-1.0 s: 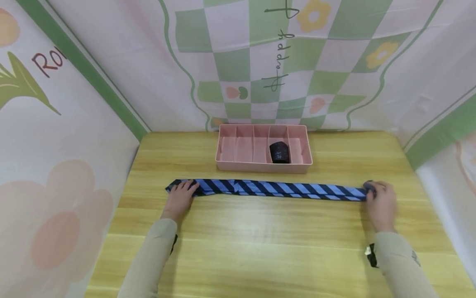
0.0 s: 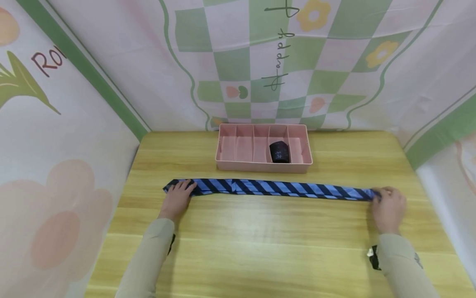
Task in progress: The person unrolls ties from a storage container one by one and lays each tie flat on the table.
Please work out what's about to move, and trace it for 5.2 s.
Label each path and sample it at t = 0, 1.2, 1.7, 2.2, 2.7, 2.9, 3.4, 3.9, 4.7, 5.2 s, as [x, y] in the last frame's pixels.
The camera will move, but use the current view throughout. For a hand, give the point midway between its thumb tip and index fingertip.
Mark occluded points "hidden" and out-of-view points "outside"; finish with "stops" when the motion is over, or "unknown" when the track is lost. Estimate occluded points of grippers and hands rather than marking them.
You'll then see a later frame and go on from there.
right hand: [387, 193] [381, 193] [376, 190] [373, 187] [372, 184] [372, 183] [371, 181] [371, 181] [371, 181] [371, 177]

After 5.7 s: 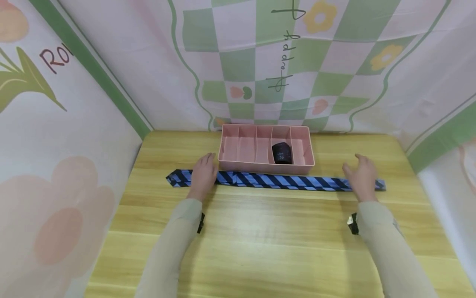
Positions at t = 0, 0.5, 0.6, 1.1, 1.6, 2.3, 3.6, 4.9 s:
left hand: [225, 159] [234, 157] stops
right hand: [361, 158] [336, 143] [330, 142] [302, 147] [294, 149] [294, 150] [292, 150] [294, 147]

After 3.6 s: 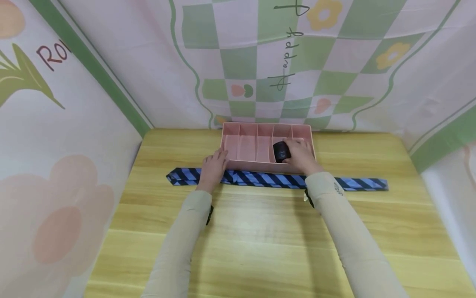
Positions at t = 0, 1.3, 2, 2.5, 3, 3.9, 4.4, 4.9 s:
dark floral patterned tie: [282, 151] [283, 150] [284, 149] [286, 147] [286, 146] [281, 158] [272, 170] [266, 181]
right hand: [293, 149] [296, 146] [297, 143] [299, 141] [298, 140] [291, 153] [282, 166] [274, 177]

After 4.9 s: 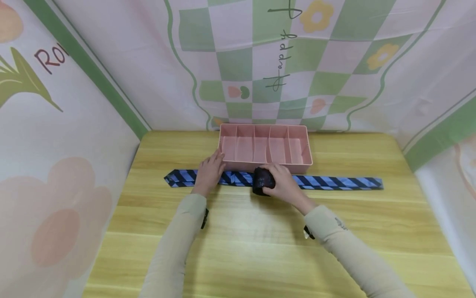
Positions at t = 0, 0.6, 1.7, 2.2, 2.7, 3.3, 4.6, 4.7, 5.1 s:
dark floral patterned tie: [263, 180] [256, 192] [252, 196] stops
left hand: [235, 158] [235, 159] [236, 173] [240, 179] [244, 184] [255, 193] [255, 197] stops
right hand: [271, 177] [264, 188] [261, 194] [261, 193] [261, 193] [261, 195] stops

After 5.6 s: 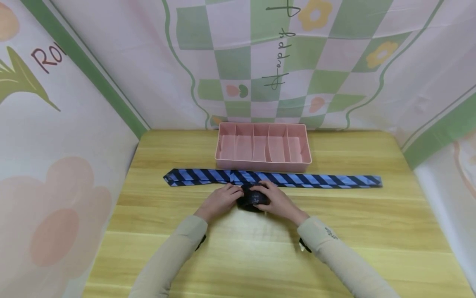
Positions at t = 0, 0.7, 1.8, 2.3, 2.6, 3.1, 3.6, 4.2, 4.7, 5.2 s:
left hand: [252, 196] [244, 194] [250, 196] [253, 195] [254, 196] [253, 197] [248, 198] [243, 196] stops
right hand: [262, 197] [268, 195] [268, 196] [267, 193] [267, 194] [269, 194] [268, 197] [276, 193] stops

